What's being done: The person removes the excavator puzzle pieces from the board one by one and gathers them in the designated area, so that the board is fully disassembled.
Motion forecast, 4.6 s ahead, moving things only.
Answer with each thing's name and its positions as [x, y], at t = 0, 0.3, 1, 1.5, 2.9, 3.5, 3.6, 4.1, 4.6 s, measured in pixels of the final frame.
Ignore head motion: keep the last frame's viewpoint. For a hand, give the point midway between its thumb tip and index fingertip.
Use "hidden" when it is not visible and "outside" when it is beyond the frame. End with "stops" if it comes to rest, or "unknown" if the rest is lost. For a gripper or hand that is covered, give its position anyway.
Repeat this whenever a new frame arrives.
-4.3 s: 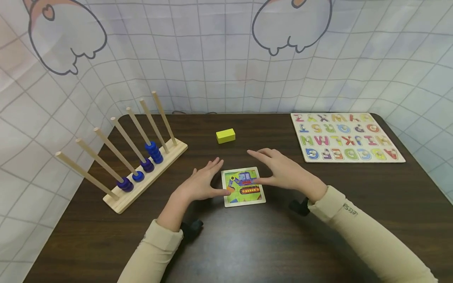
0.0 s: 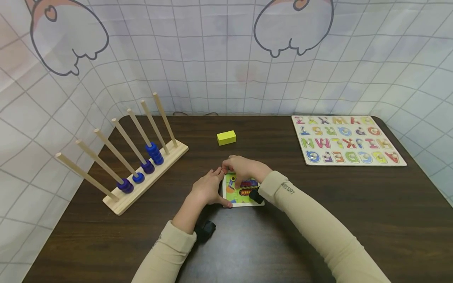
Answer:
green corner puzzle piece with excavator arm: [231, 178] [231, 178] [231, 178] [232, 177] [260, 171] [274, 172] [276, 173] stops
right hand: [229, 180] [228, 179] [229, 177] [229, 176] [259, 170] [273, 171] [275, 171] stops

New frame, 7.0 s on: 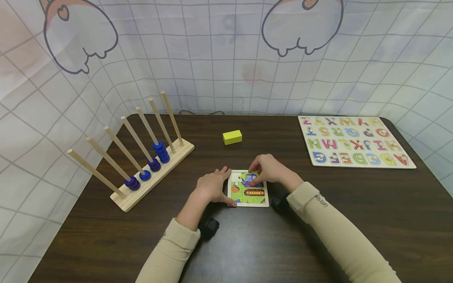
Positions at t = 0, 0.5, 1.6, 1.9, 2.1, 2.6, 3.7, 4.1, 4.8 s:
puzzle piece with blue excavator cab: [248, 178] [249, 177] [247, 177] [247, 177] [248, 175] [257, 174] [294, 171] [301, 173] [303, 174]
right hand: [248, 177] [248, 177] [247, 176] [248, 175] [250, 175] [258, 173] [294, 171] [302, 173] [304, 174]

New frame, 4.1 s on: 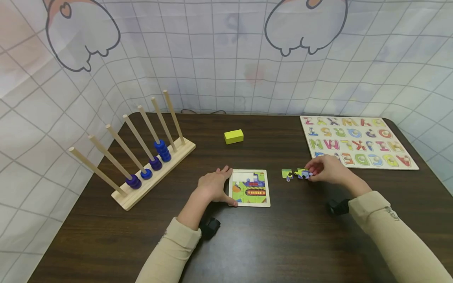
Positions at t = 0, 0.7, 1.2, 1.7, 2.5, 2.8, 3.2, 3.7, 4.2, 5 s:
right hand: [304, 174] [306, 174] [303, 173] [293, 174] [269, 175] [262, 177] [260, 177] [255, 179] stops

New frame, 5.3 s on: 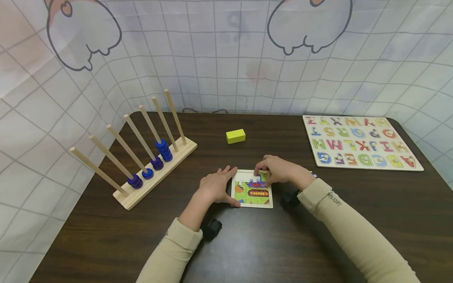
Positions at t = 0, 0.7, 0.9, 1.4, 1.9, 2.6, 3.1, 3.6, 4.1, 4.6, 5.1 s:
green and blue corner puzzle piece: [263, 177] [263, 178] [264, 178] [267, 177] [282, 175] [310, 174] [325, 176] stops
right hand: [258, 180] [257, 180] [257, 180] [262, 177] [276, 175] [304, 174] [318, 177] [322, 176] [321, 175] [308, 174] [284, 174]

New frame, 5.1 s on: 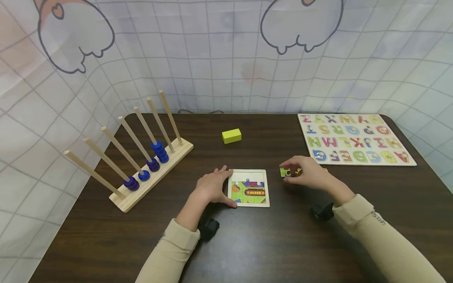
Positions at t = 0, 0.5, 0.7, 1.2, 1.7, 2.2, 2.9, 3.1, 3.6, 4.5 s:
green and orange edge puzzle piece: [237, 188] [237, 188] [237, 188] [237, 188] [237, 188] [237, 188] [237, 187] [237, 185] [247, 184] [281, 188]
right hand: [280, 172] [259, 176] [252, 178] [241, 183] [239, 185] [239, 187] [240, 184] [240, 182] [250, 182] [285, 187]

